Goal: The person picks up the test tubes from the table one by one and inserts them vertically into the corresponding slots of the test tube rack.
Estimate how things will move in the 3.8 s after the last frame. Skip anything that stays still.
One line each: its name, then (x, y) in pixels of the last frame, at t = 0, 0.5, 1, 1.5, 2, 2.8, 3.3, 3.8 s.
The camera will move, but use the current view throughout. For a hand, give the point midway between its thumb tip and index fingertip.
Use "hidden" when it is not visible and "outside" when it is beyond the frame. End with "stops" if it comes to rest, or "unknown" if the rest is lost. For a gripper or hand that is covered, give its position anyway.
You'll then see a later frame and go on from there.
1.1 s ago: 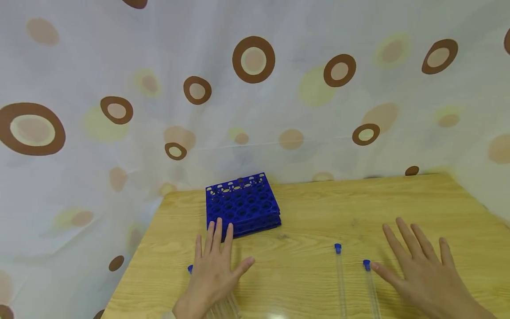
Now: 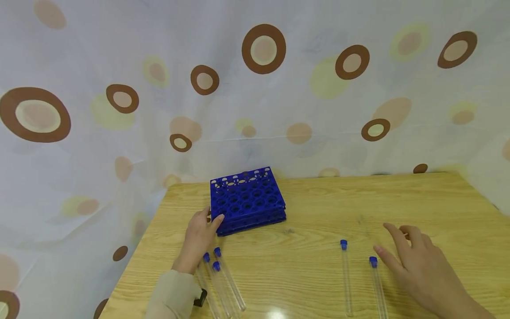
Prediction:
blue test tube rack: (247, 200) (251, 200) (258, 203) (259, 203) (269, 208) (290, 223) (293, 228) (295, 235)
left hand: (224, 208) (228, 208) (235, 211) (236, 211) (243, 214) (262, 227) (264, 234) (265, 243)
right hand: (379, 233) (372, 230) (363, 227) (350, 226) (342, 227) (334, 228) (337, 235) (341, 243)

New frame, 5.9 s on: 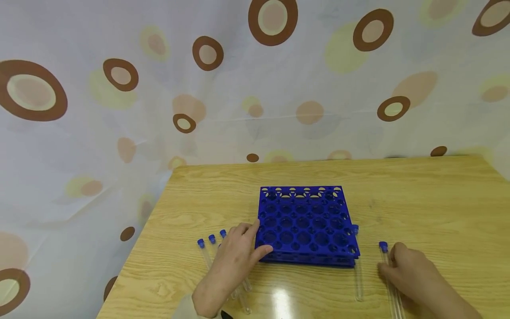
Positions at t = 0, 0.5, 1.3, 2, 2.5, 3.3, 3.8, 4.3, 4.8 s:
clear test tube with blue cap: (391, 282) (388, 276) (372, 223) (356, 225) (354, 231) (355, 234) stops
right hand: (385, 260) (381, 247) (378, 205) (361, 216) (357, 224) (356, 229) (357, 231) (370, 224) (365, 240)

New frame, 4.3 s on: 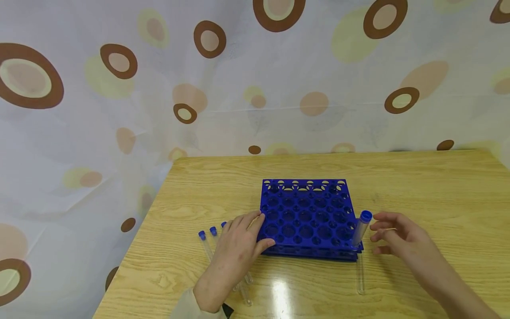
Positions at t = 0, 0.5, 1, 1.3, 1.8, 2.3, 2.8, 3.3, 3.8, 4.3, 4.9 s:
clear test tube with blue cap: (360, 263) (360, 263) (360, 263) (362, 262) (367, 262) (372, 259) (374, 245) (376, 219) (374, 194) (363, 200) (359, 207)
right hand: (375, 219) (368, 235) (363, 234) (361, 236) (363, 234) (366, 233) (369, 219) (375, 197) (379, 186) (370, 194) (364, 204)

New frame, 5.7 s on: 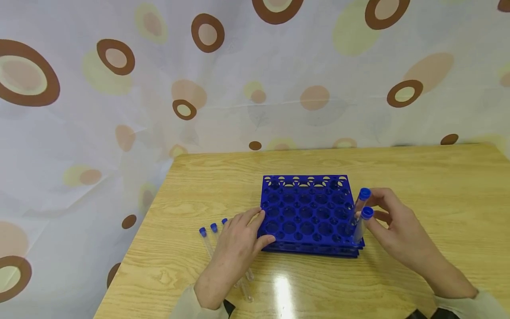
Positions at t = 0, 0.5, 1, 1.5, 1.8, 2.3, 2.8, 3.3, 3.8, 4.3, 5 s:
clear test tube with blue cap: (210, 247) (210, 247) (210, 247) (210, 247) (210, 247) (210, 247) (210, 247) (210, 247) (210, 247) (210, 247) (218, 259)
right hand: (362, 205) (364, 207) (364, 211) (363, 217) (362, 231) stops

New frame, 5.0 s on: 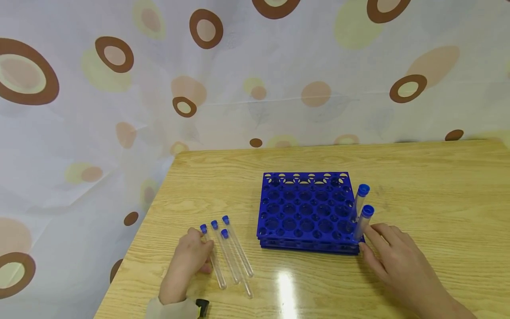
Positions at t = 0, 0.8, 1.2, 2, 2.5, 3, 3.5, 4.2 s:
clear test tube with blue cap: (214, 257) (211, 259) (209, 257) (230, 225) (277, 207) (318, 192) (338, 179) (354, 174)
left hand: (214, 235) (214, 237) (213, 234) (237, 202) (283, 183) (322, 171) (342, 162) (358, 160)

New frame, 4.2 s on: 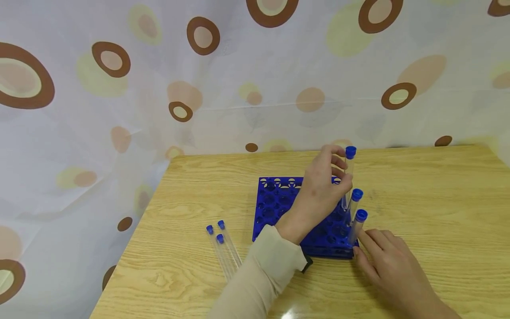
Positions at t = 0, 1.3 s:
clear test tube with blue cap: (347, 179) (346, 193)
left hand: (351, 165) (351, 183)

